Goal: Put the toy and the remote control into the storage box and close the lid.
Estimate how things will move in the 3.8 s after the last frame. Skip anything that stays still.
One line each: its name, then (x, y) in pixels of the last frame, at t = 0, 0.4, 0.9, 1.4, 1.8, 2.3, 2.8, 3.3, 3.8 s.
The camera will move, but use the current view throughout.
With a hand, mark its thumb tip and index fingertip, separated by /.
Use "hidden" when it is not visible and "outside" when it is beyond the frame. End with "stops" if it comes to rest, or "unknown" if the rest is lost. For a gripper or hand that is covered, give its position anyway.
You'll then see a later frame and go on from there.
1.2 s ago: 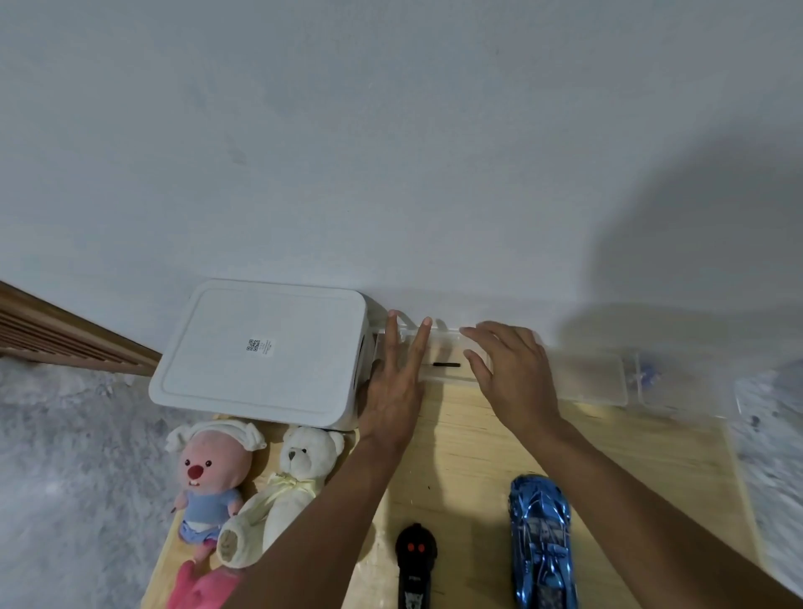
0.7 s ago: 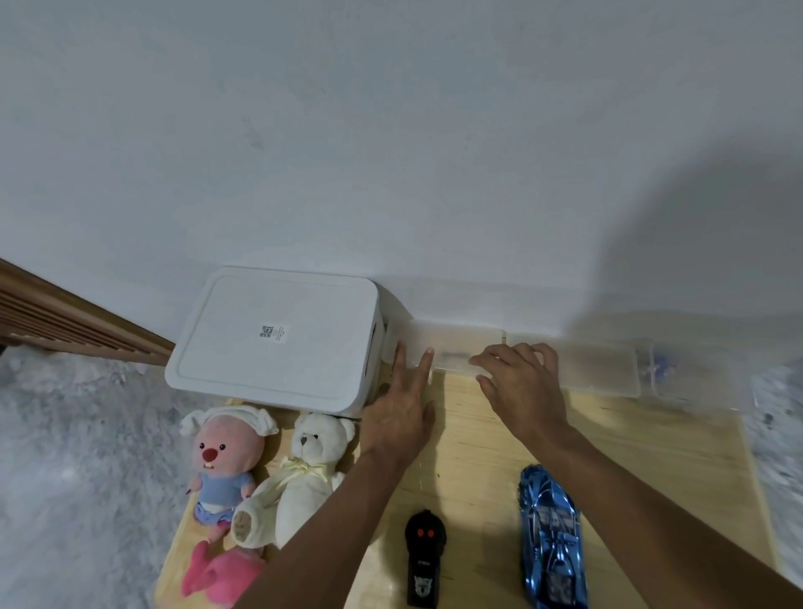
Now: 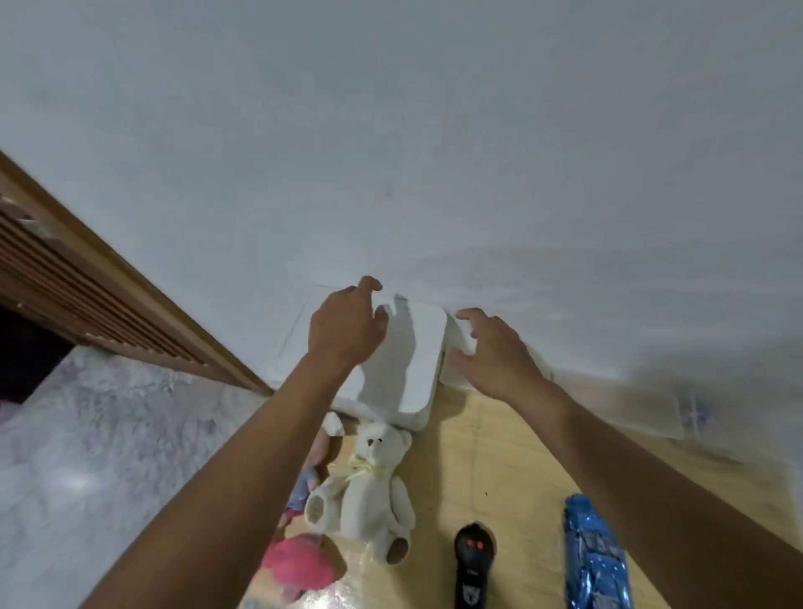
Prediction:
white storage box lid: (373, 355) (360, 346) (361, 344) (379, 343) (658, 485) outside (747, 604) stops
pink plush doll in blue dress: (312, 467) (312, 467) (312, 467) (312, 467) (312, 467) (312, 467) (312, 467) (303, 457) (304, 439)
white teddy bear: (368, 492) (368, 492) (368, 492) (368, 492) (368, 492) (368, 492) (368, 492) (362, 473) (368, 469)
left hand: (381, 305)/(377, 283) (338, 350)/(307, 313) (339, 348)/(311, 316) (356, 355)/(329, 316) (647, 517)/(624, 439) outside/(742, 579) (577, 503)/(574, 465) (300, 475)/(294, 419) (293, 446)/(287, 413)
right hand: (449, 348)/(456, 314) (397, 359)/(415, 325) (384, 350)/(415, 321) (387, 372)/(416, 324) (689, 556)/(748, 521) outside (628, 568)/(644, 513) (337, 486)/(381, 438) (344, 493)/(377, 440)

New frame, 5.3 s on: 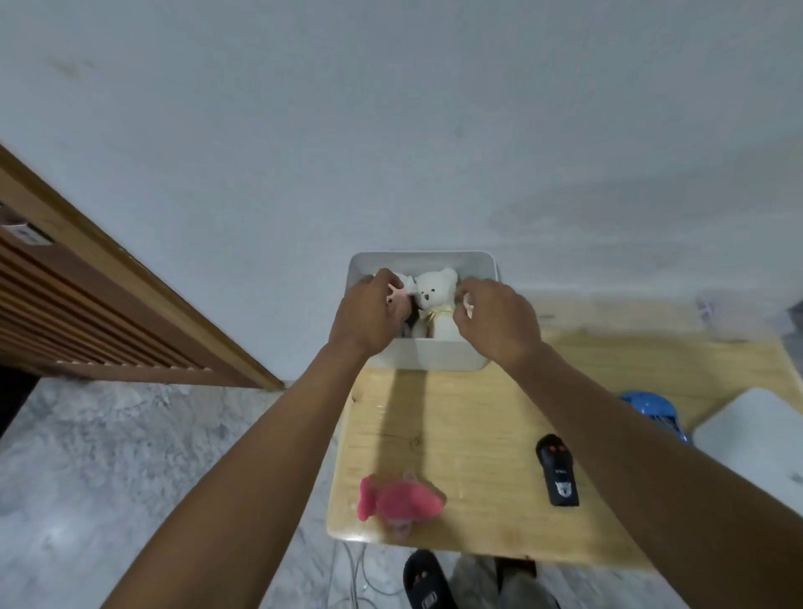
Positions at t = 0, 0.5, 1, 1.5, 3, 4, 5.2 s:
white storage box lid: (762, 450) (762, 450) (762, 450) (762, 450) (756, 486) (442, 288) (421, 299)
bright pink plush dolphin: (401, 501) (423, 506) (425, 343) (412, 307) (437, 333) hidden hidden
black remote control: (557, 470) (548, 456) (532, 331) (445, 318) (470, 325) hidden hidden
left hand: (402, 299)/(397, 287) (422, 543)/(431, 499) (432, 368)/(424, 322) (406, 328)/(407, 297) (781, 470)/(770, 412) (426, 309)/(401, 266) (389, 305)/(360, 271)
right hand: (462, 304)/(458, 294) (550, 477)/(560, 444) (532, 354)/(536, 311) (459, 322)/(450, 312) outside (459, 305)/(481, 272) (434, 311)/(466, 269)

